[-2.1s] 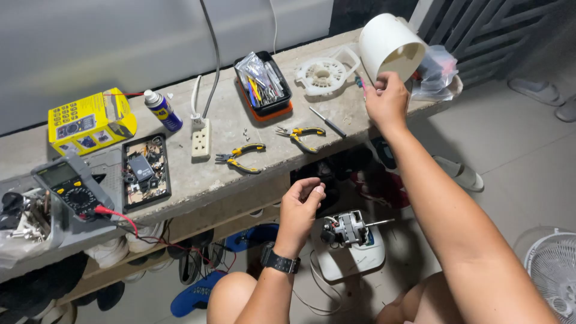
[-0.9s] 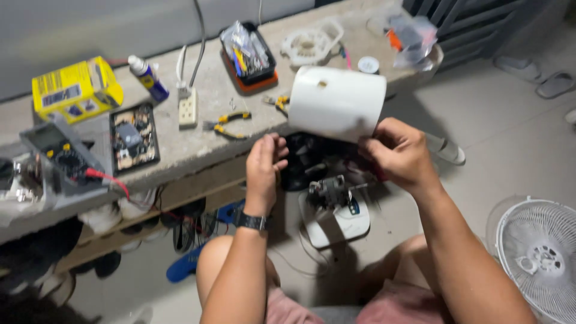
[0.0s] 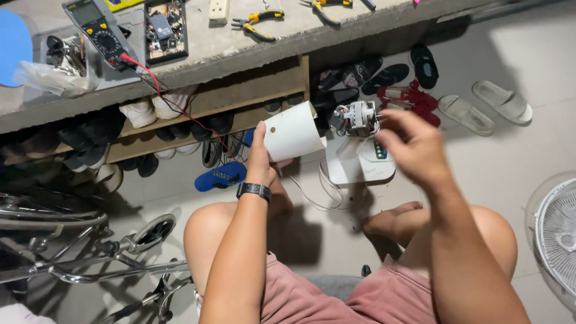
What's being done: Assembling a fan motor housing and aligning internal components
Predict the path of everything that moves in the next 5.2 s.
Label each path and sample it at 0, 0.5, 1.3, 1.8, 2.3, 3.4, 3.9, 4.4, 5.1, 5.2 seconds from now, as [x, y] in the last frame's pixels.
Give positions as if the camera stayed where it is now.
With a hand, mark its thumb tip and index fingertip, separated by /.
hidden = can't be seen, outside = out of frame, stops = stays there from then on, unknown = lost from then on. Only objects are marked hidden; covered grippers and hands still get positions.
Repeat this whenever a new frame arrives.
white cylindrical motor housing: [293, 132] [299, 151] [313, 128] [329, 125] [340, 123] [307, 119] [303, 122] [298, 118] stops
white fan stand with motor: [358, 144] [358, 144] [358, 144] [358, 144] [358, 144] [348, 148] [345, 148] stops
left hand: [264, 119]/[270, 129] [270, 141]/[281, 147] [283, 113]/[294, 123] [304, 105]/[313, 118] [320, 96]/[316, 118] [280, 96]/[283, 117] [271, 100]/[272, 110] [304, 113]/[267, 103] [306, 114]/[276, 100] [307, 114]/[275, 101]
right hand: [380, 132]/[381, 112] [419, 127]/[416, 121] [438, 104]/[435, 100] [447, 100]/[443, 96] [421, 123]/[418, 114] [338, 146]/[338, 122] [333, 140]/[336, 122] [328, 140]/[332, 121] stops

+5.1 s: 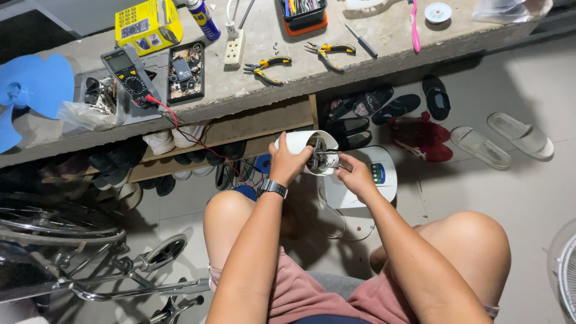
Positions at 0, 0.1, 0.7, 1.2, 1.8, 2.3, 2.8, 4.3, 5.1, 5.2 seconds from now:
white cylindrical motor housing: [304, 148] [304, 148] [302, 152] [304, 155] [306, 154] [310, 154] [304, 151] [326, 148] [331, 149] [332, 148]
white vented motor front cover: [371, 5] [371, 5] [371, 5] [371, 5] [371, 5] [371, 5] [371, 5] [371, 5] [406, 25] [415, 74]
left hand: [312, 148]/[284, 133] [312, 149]/[283, 134] [308, 153]/[281, 138] [308, 155]/[281, 140] [309, 154]/[282, 139] [314, 150]/[287, 140] [306, 144]/[279, 138] [346, 153]/[311, 136] stops
right hand: [335, 171]/[336, 151] [335, 171]/[336, 152] [333, 173]/[335, 158] [342, 172]/[343, 160] [338, 172]/[341, 160] [339, 175]/[346, 157] [352, 174]/[360, 158] [388, 13]/[390, 17] [409, 54]/[422, 37] [417, 101]/[430, 79]

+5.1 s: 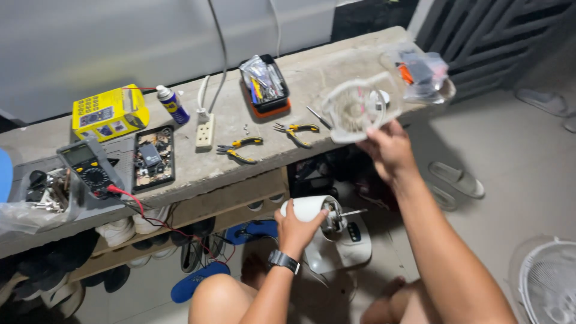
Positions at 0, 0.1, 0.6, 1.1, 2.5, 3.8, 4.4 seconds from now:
white vented motor front cover: [362, 107] [377, 145] [409, 209] [359, 215] [338, 221] [339, 221] [334, 218]
right hand: [367, 128]/[374, 114] [382, 167]/[388, 147] [393, 223]/[405, 217] [349, 236]/[363, 231] [338, 247]/[347, 237] [343, 242]/[346, 226] [336, 236]/[385, 209]

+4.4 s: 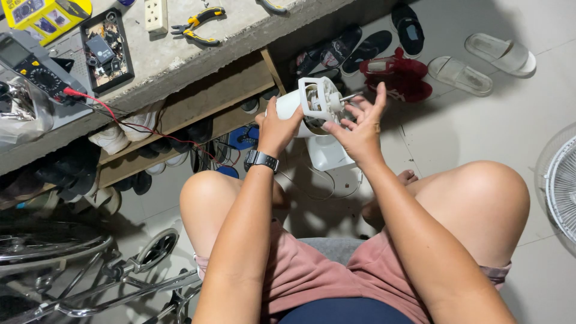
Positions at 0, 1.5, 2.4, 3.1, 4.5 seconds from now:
white vented motor front cover: [322, 103] [332, 108] [332, 104] [334, 105] [329, 99]
left hand: [305, 104]/[274, 100] [292, 93]/[288, 106] [292, 91]/[285, 107] [294, 91]/[285, 102] [339, 119]/[279, 97]
right hand: [325, 124]/[384, 86] [338, 109]/[348, 97] [341, 104]/[349, 97] [340, 109]/[349, 102] [344, 127]/[338, 107]

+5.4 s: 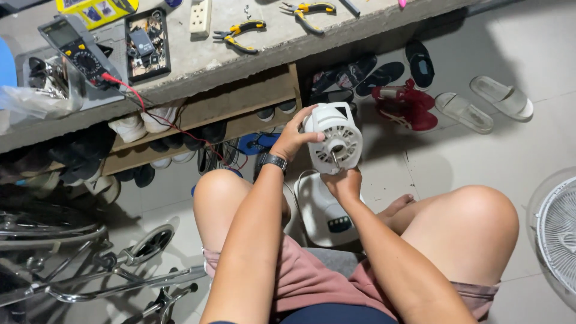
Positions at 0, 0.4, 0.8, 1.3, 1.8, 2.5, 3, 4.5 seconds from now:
white cylindrical motor housing: [317, 122] [316, 128] [298, 122] [297, 116] [298, 109] [299, 107] [301, 106] [316, 104]
white vented motor front cover: [335, 141] [331, 142] [317, 135] [315, 131] [310, 125] [305, 120] [307, 120] [319, 116]
white fan stand with motor: [328, 200] [326, 206] [316, 203] [315, 197] [316, 188] [311, 180] [312, 181] [324, 181]
left hand: [326, 138]/[318, 104] [320, 132]/[316, 114] [301, 128]/[294, 107] [303, 123]/[294, 101] [297, 117]/[293, 100] [294, 114]/[290, 98] [274, 115]/[297, 116] [305, 120]/[298, 118]
right hand: [324, 173]/[333, 169] [318, 176]/[332, 177] [312, 168]/[324, 165] [305, 162]/[317, 166] [299, 160]/[314, 162] [318, 116]/[320, 99] [319, 109]/[322, 97] [331, 110]/[338, 95]

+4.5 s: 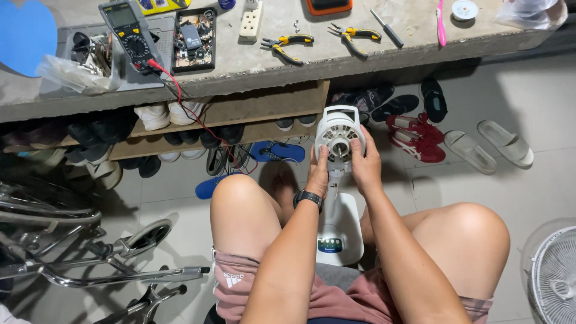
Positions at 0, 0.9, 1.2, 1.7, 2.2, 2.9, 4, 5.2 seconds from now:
left hand: [326, 142]/[316, 139] [316, 138]/[312, 140] [316, 136]/[312, 138] [317, 135]/[315, 135] [317, 137]/[315, 137] [321, 137]/[318, 136] [320, 137]/[317, 139] [347, 152]/[320, 140]
right hand: [354, 137]/[362, 124] [351, 139]/[360, 127] [350, 138]/[359, 126] [350, 138]/[359, 126] [349, 136]/[358, 124] [353, 138]/[361, 126] [351, 136]/[359, 125] [364, 133]/[374, 123]

